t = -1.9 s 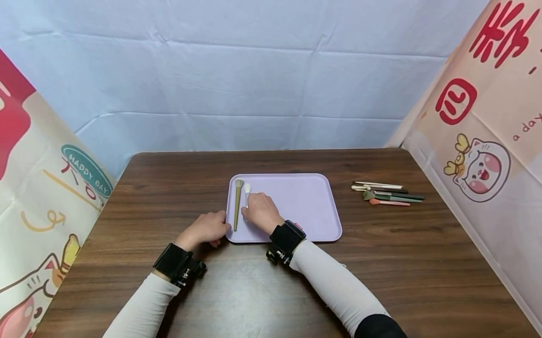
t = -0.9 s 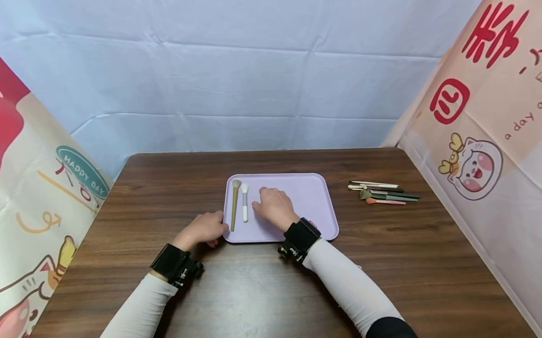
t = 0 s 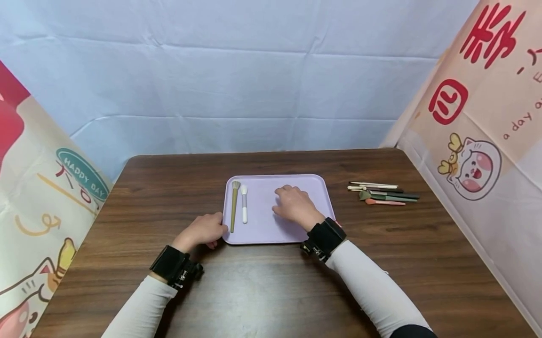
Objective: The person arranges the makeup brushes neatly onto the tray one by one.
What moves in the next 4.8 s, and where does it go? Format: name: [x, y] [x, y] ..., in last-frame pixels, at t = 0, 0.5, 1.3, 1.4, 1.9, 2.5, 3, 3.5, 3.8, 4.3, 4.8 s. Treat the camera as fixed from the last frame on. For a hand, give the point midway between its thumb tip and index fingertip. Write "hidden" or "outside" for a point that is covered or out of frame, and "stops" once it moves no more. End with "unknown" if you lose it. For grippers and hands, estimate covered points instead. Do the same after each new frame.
right hand: [281, 199] [292, 197] [308, 196] [311, 197] [323, 198] [341, 197] [355, 196] [367, 201] [377, 202] [387, 204] [390, 207]

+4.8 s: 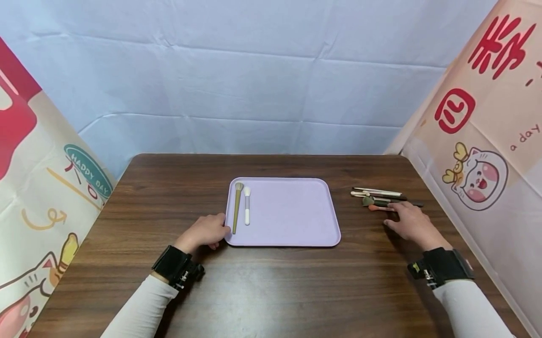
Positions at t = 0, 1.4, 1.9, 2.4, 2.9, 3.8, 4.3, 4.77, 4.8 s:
pink makeup brush: [389, 209] [388, 214] [388, 214] [381, 210] [370, 208] [349, 205] [339, 204] [328, 203] [327, 203]
right hand: [394, 214] [401, 217] [400, 217] [391, 214] [379, 212] [357, 209] [346, 207] [335, 205] [335, 205]

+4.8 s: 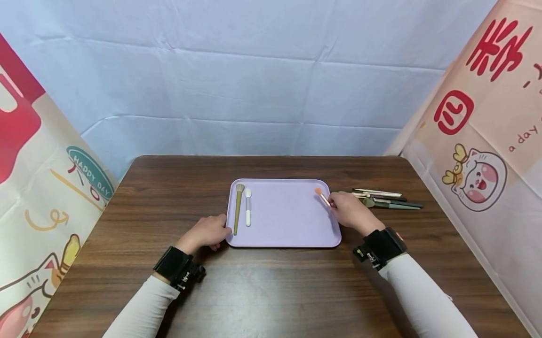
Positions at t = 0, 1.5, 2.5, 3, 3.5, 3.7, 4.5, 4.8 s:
pink makeup brush: [328, 204] [292, 204] [273, 206] [265, 207] [261, 207] stops
right hand: [335, 206] [299, 206] [280, 210] [273, 213] [269, 216] stops

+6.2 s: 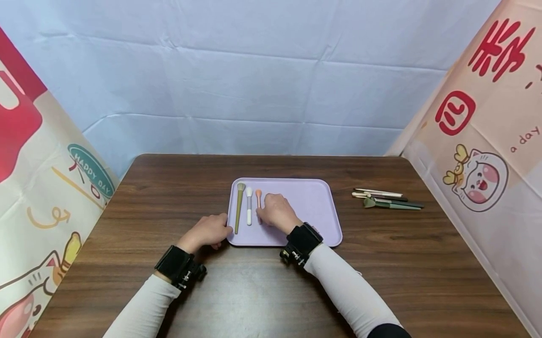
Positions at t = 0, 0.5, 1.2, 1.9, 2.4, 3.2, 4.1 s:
right hand: [269, 212] [276, 203] [293, 200] [315, 201] [330, 203] [360, 208] [392, 211]

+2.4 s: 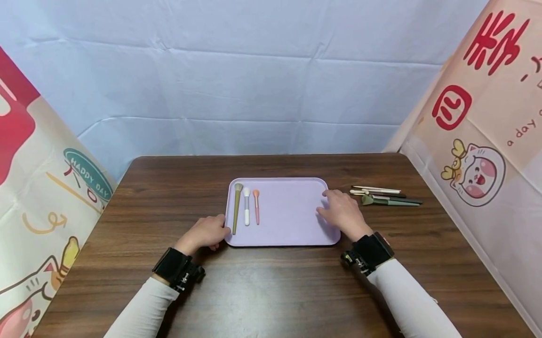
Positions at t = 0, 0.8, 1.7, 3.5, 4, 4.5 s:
right hand: [328, 201] [357, 206] [390, 208] [398, 204] stops

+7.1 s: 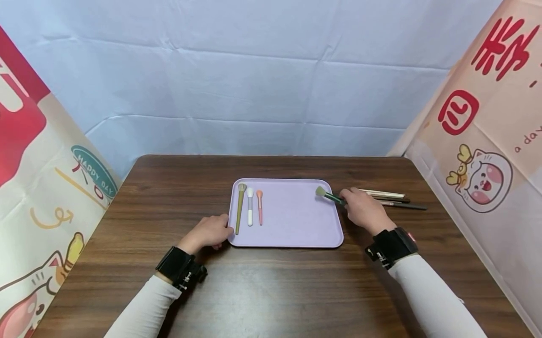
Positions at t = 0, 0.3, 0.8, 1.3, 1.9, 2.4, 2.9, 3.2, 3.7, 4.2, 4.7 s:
large dark green makeup brush: [341, 202] [335, 200] [324, 200] [314, 200] [300, 204] [291, 204] [282, 206] [276, 206] [273, 209] stops
right hand: [349, 203] [343, 201] [331, 200] [323, 202] [308, 207] [298, 207] [290, 210] [284, 209] [281, 211] [277, 213] [276, 214]

